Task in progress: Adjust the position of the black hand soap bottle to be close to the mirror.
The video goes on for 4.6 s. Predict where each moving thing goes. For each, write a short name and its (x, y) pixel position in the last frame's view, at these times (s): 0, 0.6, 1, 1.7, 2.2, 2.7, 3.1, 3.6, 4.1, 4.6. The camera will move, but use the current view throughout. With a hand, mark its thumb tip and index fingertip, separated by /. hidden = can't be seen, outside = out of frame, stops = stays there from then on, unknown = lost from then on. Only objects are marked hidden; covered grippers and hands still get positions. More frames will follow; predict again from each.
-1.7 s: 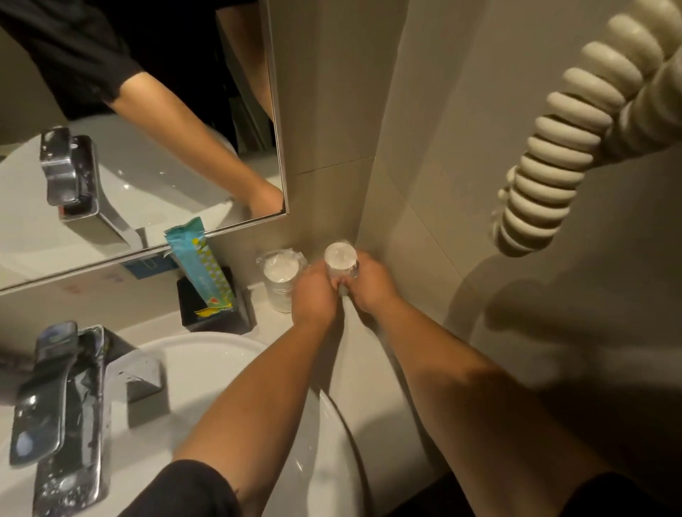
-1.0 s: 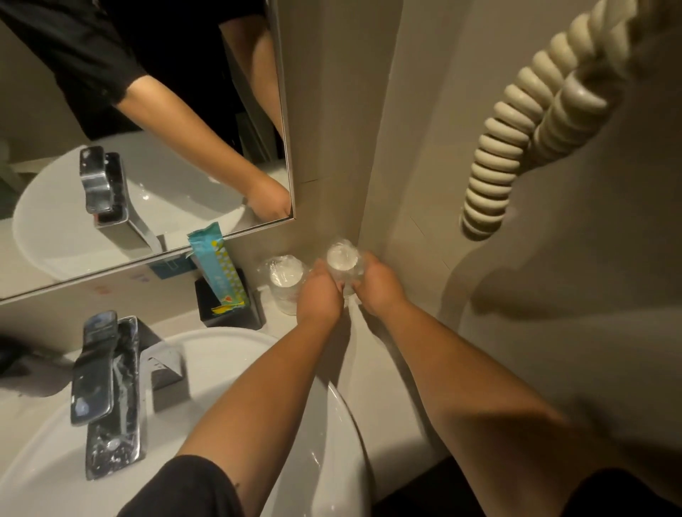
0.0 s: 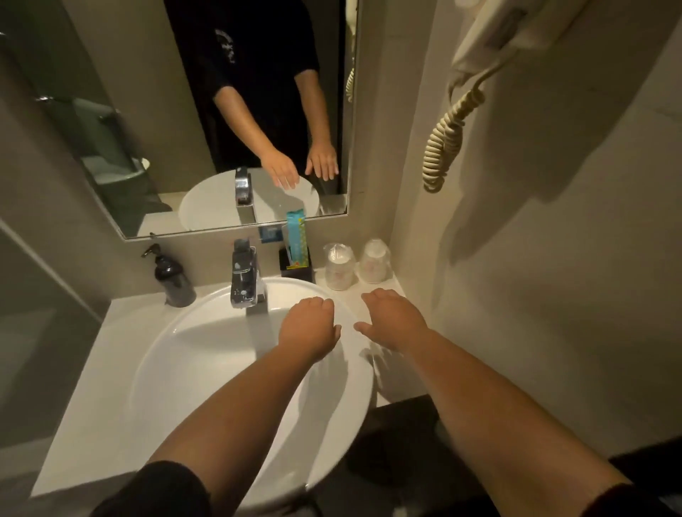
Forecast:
black hand soap pump bottle: (172, 278) (172, 278) (172, 278) (172, 278) (174, 273) (185, 271) (193, 270) (218, 268) stops
left hand: (341, 321)/(329, 306) (219, 381)/(197, 362) (141, 363)/(122, 347) (135, 294)/(128, 283) (159, 276)/(160, 266) (174, 276)/(168, 266) (184, 274)/(180, 264) (209, 270)/(205, 258) stops
right hand: (354, 321)/(365, 298) (251, 388)/(255, 348) (169, 368)/(182, 335) (157, 293)/(177, 278) (163, 275)/(186, 266) (182, 277)/(191, 262) (192, 274)/(195, 266) (220, 270)/(222, 264) (224, 271)/(226, 264) (226, 275)/(233, 258)

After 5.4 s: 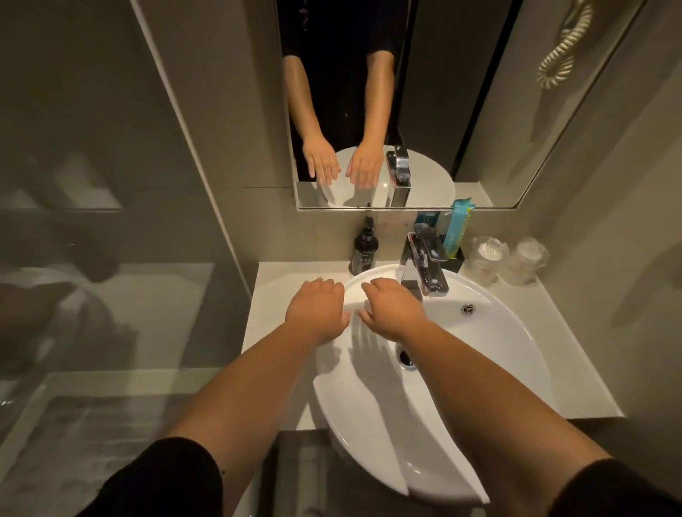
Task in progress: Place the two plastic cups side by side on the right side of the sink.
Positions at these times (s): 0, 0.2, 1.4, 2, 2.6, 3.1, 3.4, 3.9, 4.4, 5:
plastic-wrapped clear cup: (485, 259) (485, 259) (485, 259) (488, 258) (480, 258) (483, 256) (489, 254) (511, 242) stops
left hand: (348, 309)/(338, 293) (356, 325)/(342, 307) (505, 321)/(489, 306) (473, 316)/(463, 284) stops
right hand: (359, 308)/(366, 289) (371, 329)/(377, 304) (519, 328)/(527, 306) (491, 255)/(495, 238) (482, 257)/(475, 244) (482, 260)/(474, 243) (482, 262)/(473, 236) (536, 242)/(542, 234) (523, 253)/(528, 248) (525, 255)/(511, 249)

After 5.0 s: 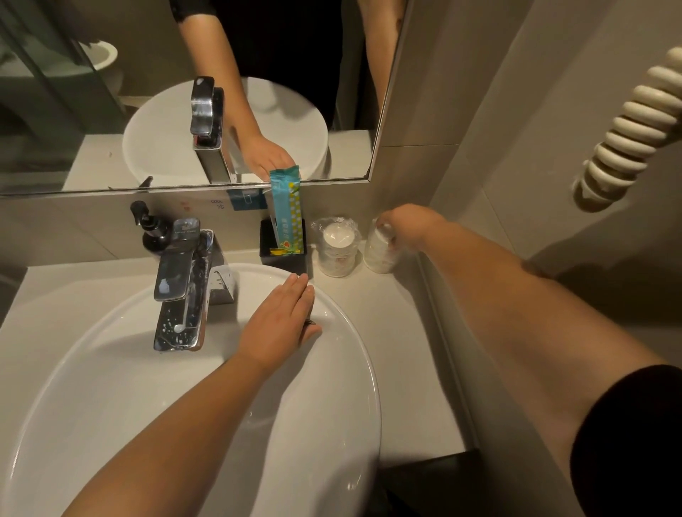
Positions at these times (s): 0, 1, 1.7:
right hand: (393, 241)/(379, 231) (377, 231)/(386, 210) (311, 252)/(309, 253)

